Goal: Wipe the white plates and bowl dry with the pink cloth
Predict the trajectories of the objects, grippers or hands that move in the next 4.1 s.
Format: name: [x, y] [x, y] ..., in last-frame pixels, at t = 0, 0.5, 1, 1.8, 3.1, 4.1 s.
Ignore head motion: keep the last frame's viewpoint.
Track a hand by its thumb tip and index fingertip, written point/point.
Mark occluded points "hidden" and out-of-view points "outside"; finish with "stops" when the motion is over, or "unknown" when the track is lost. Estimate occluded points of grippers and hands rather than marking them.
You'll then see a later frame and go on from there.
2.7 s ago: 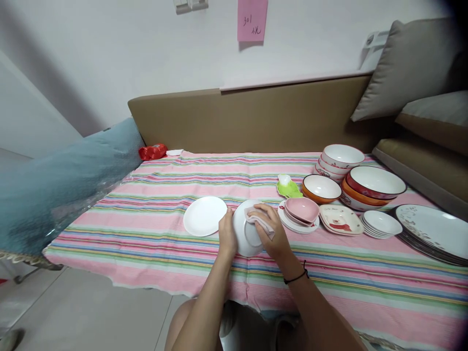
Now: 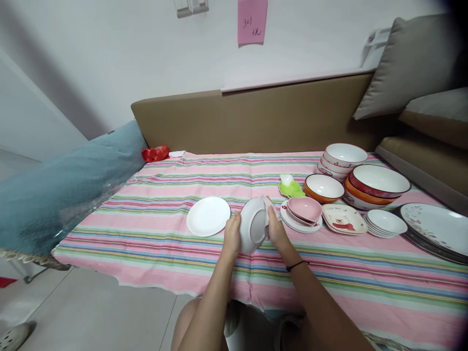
white plate: [253, 225] [247, 233] [253, 219] [244, 218] stops
pink cloth: [268, 213] [254, 214] [268, 211] [263, 216] stops
left hand: [238, 208]/[252, 214] [239, 207]/[251, 213] [247, 211]/[254, 213] [244, 216]/[239, 202] [238, 216]/[242, 210] [233, 218]/[236, 211]
right hand: [271, 205]/[266, 193] [246, 219]/[244, 198] [270, 209]/[269, 193] [263, 208]/[264, 194] [267, 206]/[267, 194] [264, 208]/[263, 195]

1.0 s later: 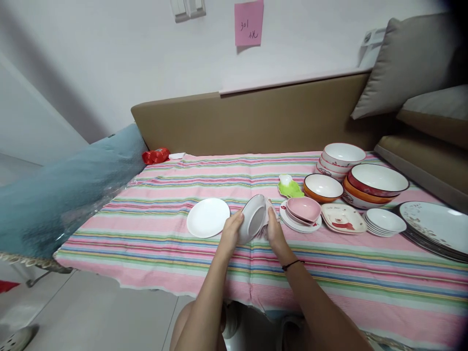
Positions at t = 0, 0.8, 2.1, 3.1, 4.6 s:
left hand: [245, 212]/[253, 213] [242, 217]/[238, 203] [236, 217]/[241, 211] [232, 218]/[235, 211] [238, 218]/[245, 213]
right hand: [269, 209]/[268, 194] [262, 209]/[262, 195] [265, 207]/[265, 194] [262, 209]/[261, 196] [253, 213]/[259, 191]

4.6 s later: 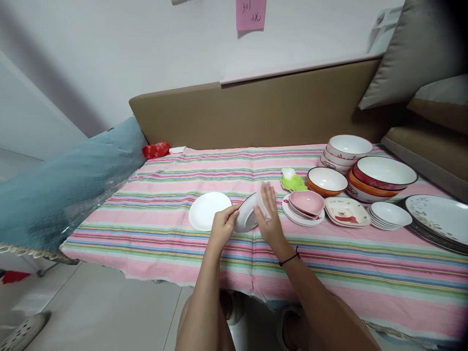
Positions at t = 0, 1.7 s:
white plate: [249, 214] [259, 217]
pink cloth: [263, 202] [289, 203]
right hand: [254, 206]/[261, 185] [282, 195]/[274, 199]

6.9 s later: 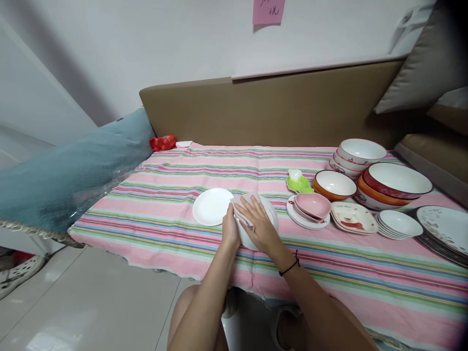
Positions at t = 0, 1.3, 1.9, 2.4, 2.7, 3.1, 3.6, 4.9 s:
white plate: [255, 223] [255, 225] [255, 225] [256, 210] [261, 206] [264, 214] [256, 224] [264, 221]
pink cloth: [247, 212] [255, 205] [261, 202] [277, 209] [286, 213] [296, 205] [260, 207] [291, 197]
left hand: [233, 202]/[242, 203] [248, 205]/[251, 214] [253, 208]/[256, 215] [228, 201]/[234, 200] [234, 197]/[241, 197] [247, 204]/[249, 203] [258, 209]/[255, 217] [248, 209]/[248, 220]
right hand: [244, 218]/[237, 203] [256, 211]/[251, 195] [258, 210]/[255, 191] unknown

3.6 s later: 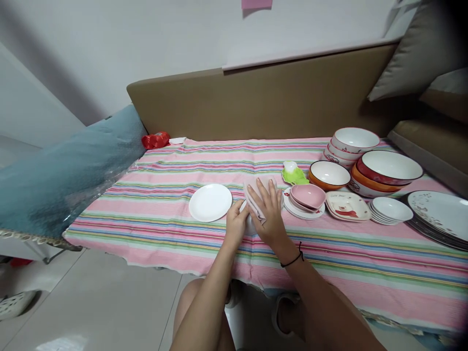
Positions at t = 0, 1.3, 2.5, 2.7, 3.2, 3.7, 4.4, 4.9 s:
white plate: [251, 218] [259, 214] [261, 207] [257, 210] [262, 212] [246, 195] [254, 208] [258, 219]
pink cloth: [254, 201] [285, 189] [293, 195] [269, 193] [289, 194] [262, 222] [282, 194] [268, 202]
left hand: [252, 203]/[250, 211] [243, 204]/[243, 215] [243, 196]/[241, 211] [250, 197]/[244, 213] [245, 206]/[245, 221] [215, 198]/[226, 190] [242, 200]/[243, 206] [262, 211]/[260, 224]
right hand: [251, 209]/[248, 187] [279, 185]/[272, 190] [289, 186]/[279, 187] [265, 197]/[260, 183] [283, 188]/[275, 190] [276, 199]/[263, 196] [279, 188]/[268, 183] [262, 197]/[261, 199]

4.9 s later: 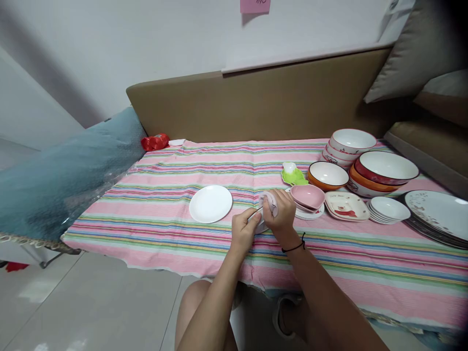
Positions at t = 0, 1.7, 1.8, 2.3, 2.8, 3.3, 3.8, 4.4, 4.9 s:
white plate: [260, 219] [242, 207] [238, 205] [259, 203] [258, 220] [246, 224] [247, 219] [243, 220] [242, 220]
pink cloth: [269, 203] [272, 206] [268, 212] [289, 205] [286, 200] [247, 198] [252, 198] [249, 204] [246, 204]
left hand: [263, 212]/[261, 224] [213, 203]/[217, 198] [212, 203]/[216, 196] [224, 191]/[235, 191] [240, 198]/[246, 199] [244, 199]/[248, 202] [242, 198]/[246, 205] [242, 201]/[243, 200] [240, 201]/[242, 202]
right hand: [263, 198]/[262, 200] [266, 199]/[263, 195] [261, 203]/[260, 199] [284, 193]/[282, 193] [289, 191]/[283, 197] [244, 210]/[241, 190] [248, 209]/[250, 186] [240, 223]/[246, 196] [241, 219]/[247, 215]

